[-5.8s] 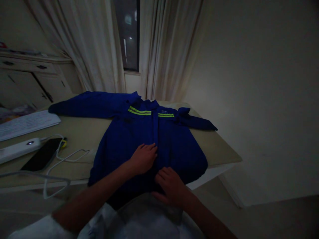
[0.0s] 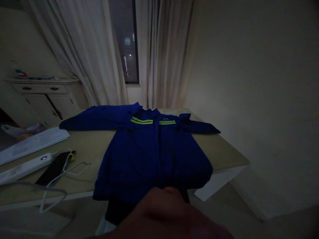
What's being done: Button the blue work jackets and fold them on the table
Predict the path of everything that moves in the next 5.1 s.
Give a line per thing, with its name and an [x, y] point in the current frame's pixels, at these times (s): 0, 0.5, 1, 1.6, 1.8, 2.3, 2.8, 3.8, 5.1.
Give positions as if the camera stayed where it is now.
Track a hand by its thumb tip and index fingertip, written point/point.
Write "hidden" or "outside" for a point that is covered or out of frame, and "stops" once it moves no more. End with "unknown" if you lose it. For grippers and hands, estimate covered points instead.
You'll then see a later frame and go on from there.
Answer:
left hand: [134, 227]/[140, 183] [151, 200]/[156, 185] [155, 198]/[157, 198] [161, 199]/[159, 205] [163, 198]/[160, 206] [160, 193]/[159, 208] [164, 191]/[161, 205] [163, 199]/[160, 206] [162, 195]/[158, 209]

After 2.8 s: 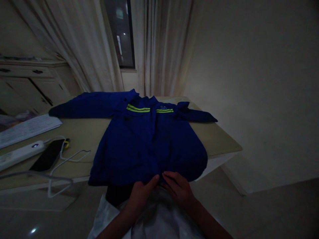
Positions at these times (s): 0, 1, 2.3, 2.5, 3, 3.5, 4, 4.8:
left hand: [160, 175]/[157, 186] [160, 181]/[156, 187] [159, 178]/[154, 189] [160, 177]/[157, 184] [161, 179]/[163, 177] [159, 181]/[162, 184] [160, 179]/[163, 177] [160, 182]/[164, 181]
right hand: [166, 184]/[162, 175] [161, 184]/[160, 179] [162, 184]/[163, 181] [164, 180]/[164, 180] [165, 177]/[165, 179] [164, 178]/[164, 180] [165, 176]/[165, 177] [164, 180]/[164, 182]

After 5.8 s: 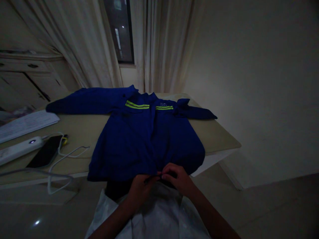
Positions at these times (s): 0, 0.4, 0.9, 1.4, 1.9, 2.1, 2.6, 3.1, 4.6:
right hand: [161, 176]/[162, 176] [161, 177]/[161, 175] [162, 174]/[163, 174] [163, 174]/[163, 174] [162, 170]/[163, 174] [163, 171]/[163, 175] [163, 172]/[160, 166] [161, 179]/[160, 169] [160, 185]/[161, 162]

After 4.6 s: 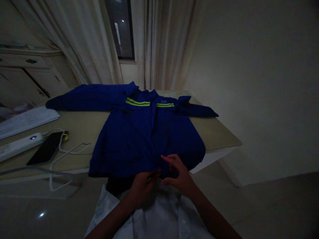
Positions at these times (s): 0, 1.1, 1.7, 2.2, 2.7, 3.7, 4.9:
left hand: [158, 173]/[162, 171] [155, 171]/[154, 181] [157, 175]/[153, 186] [155, 170]/[153, 179] [156, 173]/[153, 176] [157, 177]/[154, 181] unknown
right hand: [160, 181]/[161, 159] [164, 173]/[163, 177] [161, 173]/[160, 180] [161, 176]/[160, 171] [161, 171]/[161, 171] [157, 175]/[159, 172] [157, 121]/[157, 120]

